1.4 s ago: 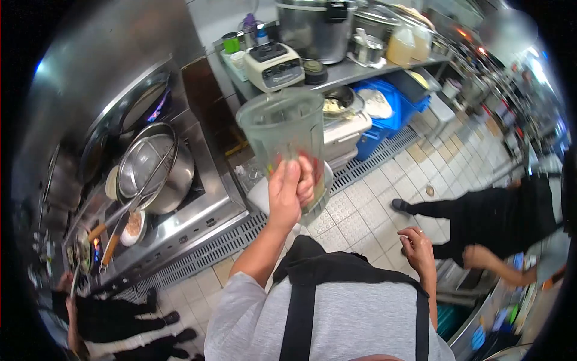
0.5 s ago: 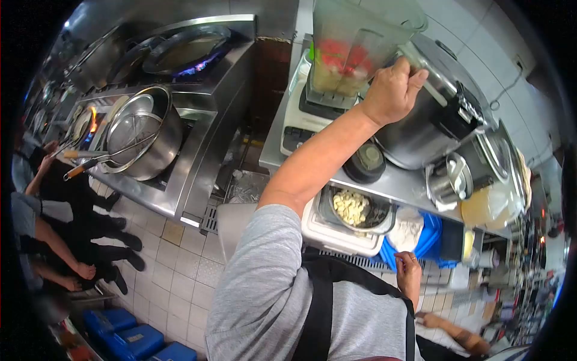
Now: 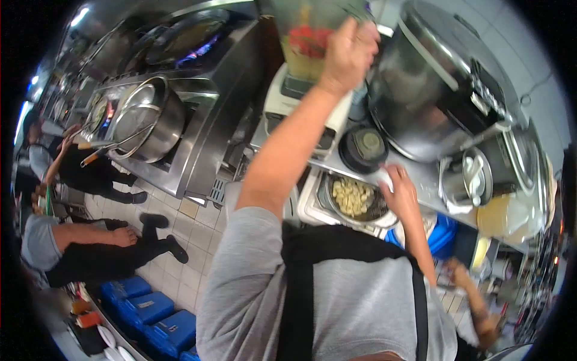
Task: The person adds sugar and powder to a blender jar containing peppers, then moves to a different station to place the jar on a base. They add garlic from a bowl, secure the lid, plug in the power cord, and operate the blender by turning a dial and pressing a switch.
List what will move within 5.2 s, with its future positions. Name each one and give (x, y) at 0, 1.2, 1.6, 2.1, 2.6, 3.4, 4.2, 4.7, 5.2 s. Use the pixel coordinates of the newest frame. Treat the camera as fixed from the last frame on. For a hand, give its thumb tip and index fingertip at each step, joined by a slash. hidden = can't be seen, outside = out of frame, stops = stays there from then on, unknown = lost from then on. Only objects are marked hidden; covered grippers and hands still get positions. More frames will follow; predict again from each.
clear blender jar with red peppers: (314, 38) (316, 39) (316, 39) (315, 28) (315, 29) (318, 33) (316, 42) (331, 40) (321, 38)
black round blender lid: (363, 149) (385, 169) (282, 181) outside outside outside outside stops
left hand: (370, 26)/(372, 41) (311, 108)/(316, 96) (235, 168)/(277, 158) unknown
right hand: (382, 182)/(386, 167) (415, 177)/(400, 159) (320, 163)/(312, 152) (360, 16)/(343, 33) (362, 11)/(355, 38) (363, 11)/(353, 39) (355, 6)/(351, 32) (390, 18)/(384, 43) (374, 23)/(358, 33)

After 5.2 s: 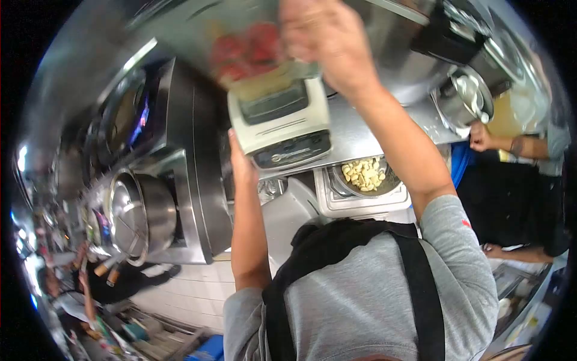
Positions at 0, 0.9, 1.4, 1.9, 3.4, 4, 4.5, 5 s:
clear blender jar with red peppers: (242, 45) (221, 43) (221, 43) (221, 43) (407, 135) (374, 119) (368, 119) (368, 119)
black round blender lid: outside outside outside outside (426, 83) (384, 69) stops
white Dynamex blender base: (279, 125) (320, 107) (293, 108) (282, 114) (301, 116) (286, 117) (284, 114) (276, 112)
left hand: (229, 132)/(242, 122) (235, 114)/(243, 120) (207, 111)/(193, 103) (218, 65)/(159, 58) (286, 140)/(279, 130) (251, 134)/(253, 129) (247, 137)/(249, 129) (231, 145)/(240, 134)
right hand: outside/(283, 19) (329, 109)/(324, 108) (326, 107)/(320, 102) (325, 106)/(320, 103) (472, 129)/(466, 132) (423, 111)/(420, 121) (350, 170)/(350, 150) (328, 144)/(326, 127)

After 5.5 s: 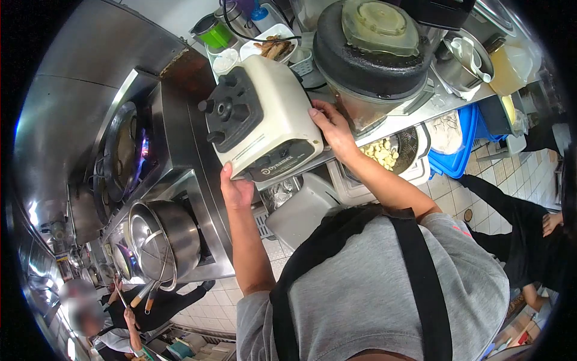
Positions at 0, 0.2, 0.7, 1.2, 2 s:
clear blender jar with red peppers: (368, 104) (368, 104) (368, 104) (368, 104) (390, 90)
black round blender lid: (372, 45) (372, 45) (372, 45) (372, 45) outside
left hand: (225, 165)/(234, 148) (221, 163)/(230, 149) (231, 158)/(236, 147) (231, 154)/(240, 141) (245, 157)/(233, 144)
right hand: (313, 112)/(311, 106) (312, 126)/(312, 119) (321, 130)/(317, 129) (346, 148)/(341, 125) (471, 67)/(466, 76)

